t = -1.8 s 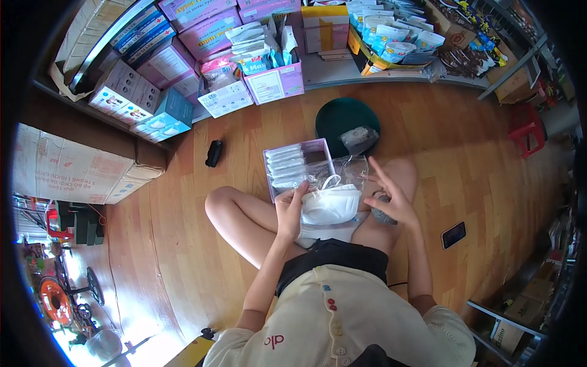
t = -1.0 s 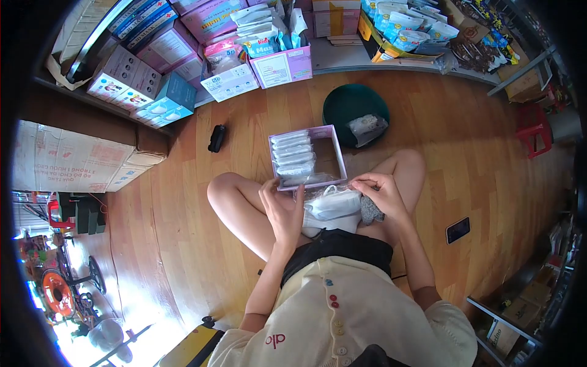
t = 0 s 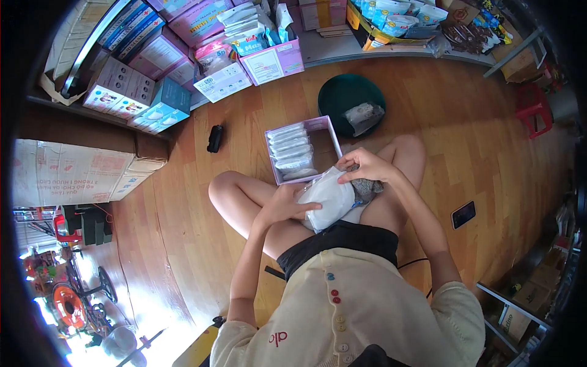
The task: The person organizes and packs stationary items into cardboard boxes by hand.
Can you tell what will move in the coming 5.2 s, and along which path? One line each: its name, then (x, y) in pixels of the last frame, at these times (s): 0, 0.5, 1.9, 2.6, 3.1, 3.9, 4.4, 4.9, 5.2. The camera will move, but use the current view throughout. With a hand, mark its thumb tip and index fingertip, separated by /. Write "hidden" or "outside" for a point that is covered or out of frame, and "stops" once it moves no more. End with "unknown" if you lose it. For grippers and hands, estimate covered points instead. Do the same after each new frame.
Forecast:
white masks in plain clear bag: (327, 198) (328, 168) (350, 142) (318, 150) (320, 148) (320, 152) (319, 144) (324, 139) (325, 139)
gray cleaning cloth: (364, 189) (374, 165) (384, 169) (340, 179) (350, 172) (355, 174) (361, 168) (367, 175) (350, 182)
left hand: (320, 206)/(312, 190) (321, 183)/(309, 179) (334, 139)/(342, 127) (313, 129)/(322, 128) (320, 124)/(323, 126) (323, 129)/(325, 129) (336, 151)/(322, 142) (335, 140)/(319, 136) (334, 141)/(319, 134)
right hand: (340, 185)/(335, 173) (356, 154)/(353, 135) (366, 152)/(366, 135) (327, 153)/(335, 149) (327, 152)/(337, 152) (330, 159)/(338, 162) (333, 161)/(338, 159) (335, 167)/(341, 165) (336, 165)/(344, 169)

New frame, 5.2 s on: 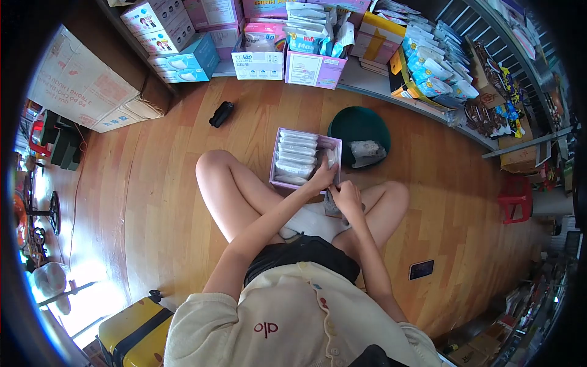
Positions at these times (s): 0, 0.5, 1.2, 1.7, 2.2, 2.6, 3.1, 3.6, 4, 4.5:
masks in printed clear bag: (367, 152) (367, 152) (360, 150) (368, 144) (372, 151) (373, 185) (342, 209) (312, 185) (324, 206) (329, 233)
gray cleaning cloth: (338, 206) (349, 211) (367, 173) (370, 174) (372, 184) (383, 218) (360, 249) (378, 169) (368, 152) (368, 152)
left hand: (337, 164)/(324, 152) (346, 165)/(321, 156) (346, 182)/(319, 158) (352, 180)/(321, 159) (351, 191)/(325, 163) (346, 189)/(332, 162) (317, 219)/(328, 181) (295, 210)/(297, 183) (307, 208)/(308, 191) (284, 219)/(307, 219)
right hand: (331, 186)/(336, 192) (347, 180)/(350, 185) (368, 158)/(362, 141) (369, 148)/(372, 146) (373, 154)/(374, 151) (380, 184)/(379, 177) (367, 194)/(353, 206) (389, 159)/(390, 153) (345, 196)/(337, 186) (362, 229)/(349, 229)

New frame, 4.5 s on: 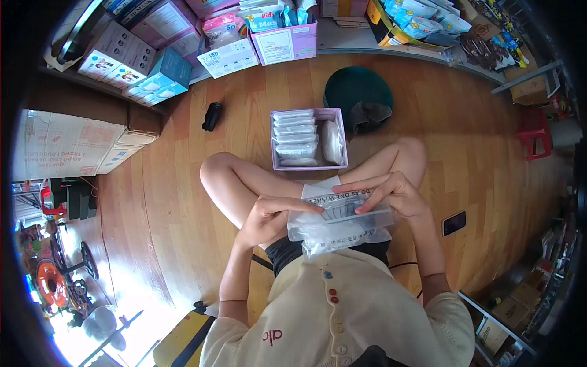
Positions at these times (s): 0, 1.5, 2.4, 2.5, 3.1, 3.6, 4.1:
masks in printed clear bag: (339, 218) (313, 176) (355, 122) (358, 121) (360, 122) (336, 139) (323, 141)
left hand: (289, 213)/(312, 207) (318, 198)/(310, 183) (349, 130)/(331, 135) (349, 128)/(333, 137) (344, 147)/(328, 138) (346, 168)/(339, 156) (353, 171)/(348, 157)
right hand: (374, 207)/(359, 211) (328, 178)/(325, 169) (354, 114)/(357, 107) (356, 112)/(359, 107) (353, 115)/(356, 104) (327, 133)/(339, 123) (319, 132)/(326, 117)

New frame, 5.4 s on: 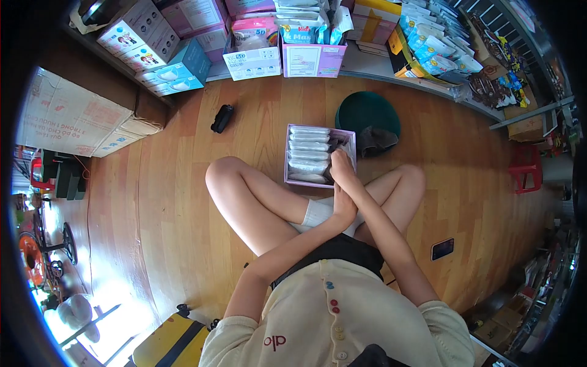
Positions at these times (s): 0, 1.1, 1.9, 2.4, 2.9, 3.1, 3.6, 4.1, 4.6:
white masks in plain clear bag: (354, 160) (354, 160) (361, 160) (358, 164) (352, 164) (347, 163) (345, 163) (347, 169) (356, 189)
masks in printed clear bag: (340, 152) (335, 159) (336, 152) (346, 157) (342, 162) (336, 161) (335, 161) (338, 166) hidden
purple cardboard mask box: (320, 156) (320, 156) (320, 156) (320, 156) (321, 158) (318, 158) (320, 157) (319, 163) (329, 175)
gray cleaning cloth: (376, 140) (376, 140) (376, 140) (376, 140) (376, 140) (376, 140) (379, 140) (378, 127) (289, 142)
left hand: (357, 196)/(356, 179) (351, 199)/(339, 184) (349, 198)/(338, 160) (336, 198)/(330, 165) (286, 157)/(292, 152) (282, 159)/(290, 151) (276, 157)/(281, 151) (293, 169)/(291, 149) (290, 197)/(293, 173)
right hand: (336, 161)/(334, 159) (331, 142)/(322, 143) (352, 171)/(352, 162) (377, 161)/(372, 152) (364, 155)/(353, 149) (360, 154)/(348, 148) (370, 137)/(377, 127) (395, 125)/(391, 117) (287, 163)/(288, 151)

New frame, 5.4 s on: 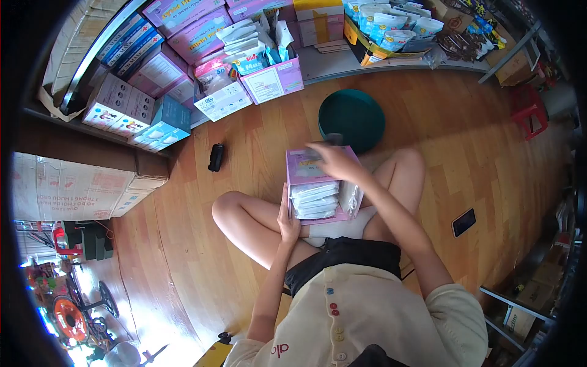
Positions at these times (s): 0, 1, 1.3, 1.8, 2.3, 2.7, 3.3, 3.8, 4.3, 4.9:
white masks in plain clear bag: (349, 198) (350, 183) (339, 178) (330, 170) (321, 162) (313, 155) (270, 134) (277, 137) (284, 140) (299, 150)
masks in printed clear bag: hidden hidden (329, 176) hidden hidden hidden hidden hidden (285, 156) (302, 162)
purple cardboard mask box: (324, 186) (323, 184) (314, 179) (308, 178) (310, 177) (297, 170) (282, 169) (277, 170) (283, 173) (307, 176)
gray cleaning cloth: (326, 151) (287, 159) (349, 157) (332, 125) (346, 132) (346, 168) (314, 117) (311, 139) (324, 151) (329, 145)
left hand: (294, 204)/(286, 187) (291, 206)/(283, 187) (286, 191)/(279, 175) (281, 196)/(276, 182) (282, 194)/(280, 181) (282, 193)/(271, 179) (275, 200)/(279, 191) (272, 201)/(280, 192) (294, 206)/(262, 203) (311, 221)/(289, 191)
right hand: (315, 163)/(313, 149) (280, 175)/(281, 167) (355, 168)/(351, 153) (327, 142)/(323, 123) (337, 152)/(336, 134) (340, 181)/(342, 161) (302, 153)/(305, 126) (308, 177)/(306, 152) (304, 161)/(320, 138) (320, 151)/(326, 142)

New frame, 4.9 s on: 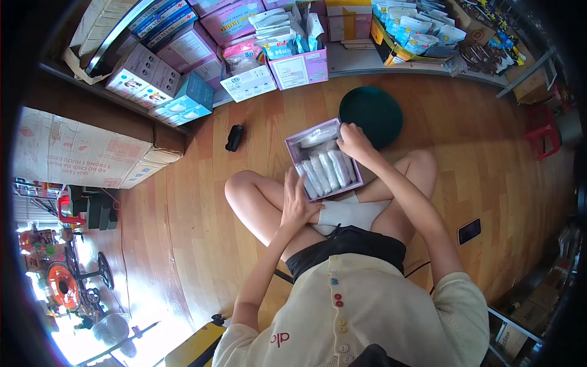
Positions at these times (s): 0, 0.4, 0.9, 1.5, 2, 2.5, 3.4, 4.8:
white masks in plain clear bag: (318, 137) (320, 128) hidden hidden hidden (318, 118) (321, 122) (330, 99)
masks in printed clear bag: (320, 148) hidden hidden hidden hidden hidden hidden (328, 113)
purple cardboard mask box: (324, 161) (326, 151) (323, 133) (325, 126) (324, 129) (328, 141) (327, 145) (319, 129)
gray cleaning cloth: (348, 134) (359, 129) (343, 124) (305, 127) (319, 124) (390, 157) (366, 179) (349, 188)
left hand: (323, 206)/(305, 172) (327, 182)/(319, 155) (310, 133)/(304, 117) (298, 117)/(301, 110) (300, 128)/(304, 117) (324, 164)/(321, 141) (347, 136)/(335, 137) (307, 168)/(278, 161)
right hand: (338, 139)/(345, 132) (360, 132)/(362, 124) (318, 152)/(335, 129) (303, 154)/(303, 130) (318, 160)/(312, 141) (395, 150)/(390, 139) (359, 165)/(360, 154) (347, 174)/(353, 157)

